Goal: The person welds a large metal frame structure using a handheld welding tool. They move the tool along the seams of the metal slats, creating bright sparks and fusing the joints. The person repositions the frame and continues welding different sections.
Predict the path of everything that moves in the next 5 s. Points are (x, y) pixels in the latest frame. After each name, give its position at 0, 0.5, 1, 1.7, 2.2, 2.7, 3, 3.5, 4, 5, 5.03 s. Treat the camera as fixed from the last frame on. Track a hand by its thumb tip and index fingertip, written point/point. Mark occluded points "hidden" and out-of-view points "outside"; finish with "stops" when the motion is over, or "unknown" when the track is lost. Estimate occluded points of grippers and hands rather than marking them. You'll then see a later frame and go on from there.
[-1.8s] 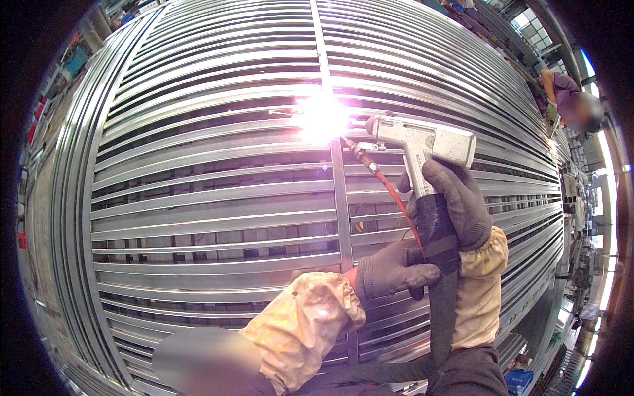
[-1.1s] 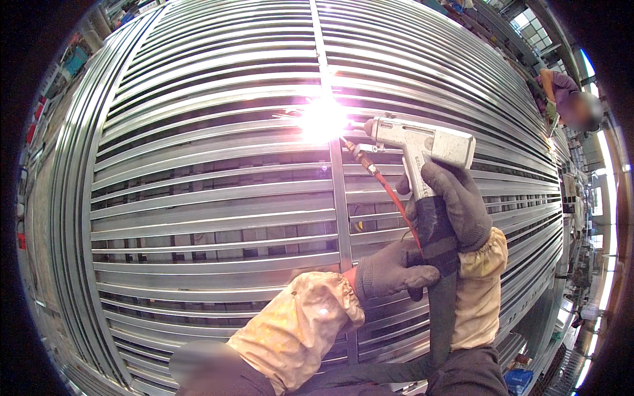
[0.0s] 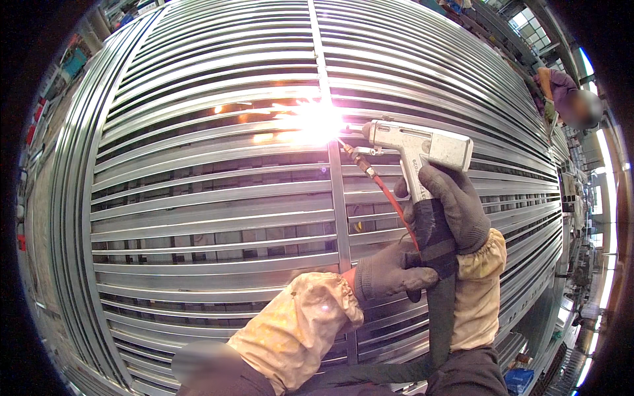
silver handheld laser welding gun with black cable: (416, 154) (416, 155) (420, 155) (428, 167) (432, 194) (426, 184) stops
left hand: (436, 277)/(444, 270) (436, 277)/(444, 269) (438, 277)/(444, 270) (440, 289)/(444, 279) (434, 328)/(447, 302) (435, 326)/(447, 295) (434, 319)/(445, 289) (436, 316)/(446, 291) (434, 319)/(444, 292) stops
right hand: (424, 170)/(408, 166) (424, 169)/(409, 165) (429, 170)/(414, 165) (436, 187)/(423, 178) (439, 218)/(432, 201) (432, 209)/(423, 194) (430, 202)/(418, 192) stops

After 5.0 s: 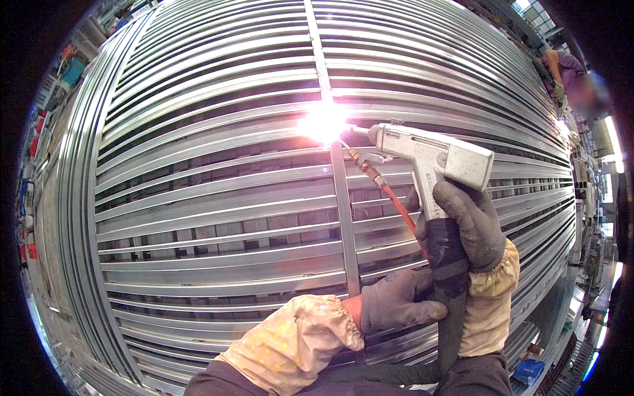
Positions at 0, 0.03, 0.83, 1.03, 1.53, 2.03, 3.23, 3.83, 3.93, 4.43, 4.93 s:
silver handheld laser welding gun with black cable: (429, 163) (429, 163) (430, 167) (429, 167) (430, 170) (430, 172) (436, 163) (442, 173) stops
left hand: (446, 316)/(459, 279) (446, 316)/(459, 280) (445, 316)/(454, 292) (444, 319)/(455, 291) (444, 323)/(456, 287) (443, 323)/(454, 293) (444, 316)/(455, 282) (444, 320)/(453, 298) (444, 321)/(453, 297) (446, 324)/(458, 293) (445, 324)/(455, 291)
right hand: (438, 184)/(425, 175) (438, 185)/(425, 175) (437, 191)/(425, 179) (437, 193)/(425, 179) (440, 193)/(426, 183) (438, 197)/(427, 185) (442, 185)/(429, 176) (448, 198)/(437, 183) (448, 198)/(438, 185) (447, 198)/(434, 189) (445, 201)/(434, 191)

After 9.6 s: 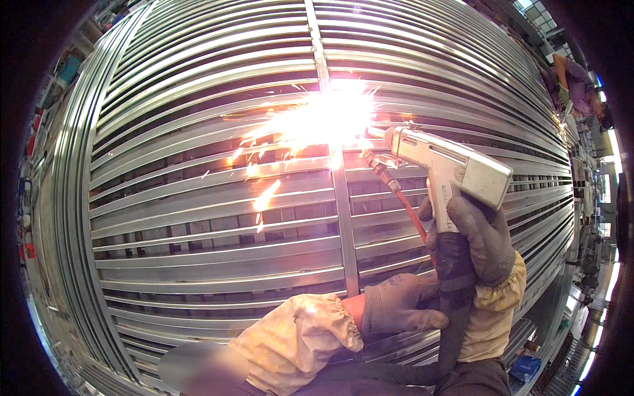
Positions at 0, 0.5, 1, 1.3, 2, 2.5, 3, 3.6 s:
silver handheld laser welding gun with black cable: (445, 173) (444, 173) (442, 172) (447, 174) (438, 167) (434, 157) stops
left hand: (449, 324)/(462, 287) (446, 322)/(458, 286) (446, 322)/(458, 286) (447, 323)/(460, 290) (442, 323)/(454, 291) (445, 310)/(454, 283) stops
right hand: (451, 198)/(438, 186) (451, 197)/(439, 181) (450, 197)/(436, 182) (454, 200)/(443, 178) (445, 193)/(434, 178) (438, 185)/(429, 171) stops

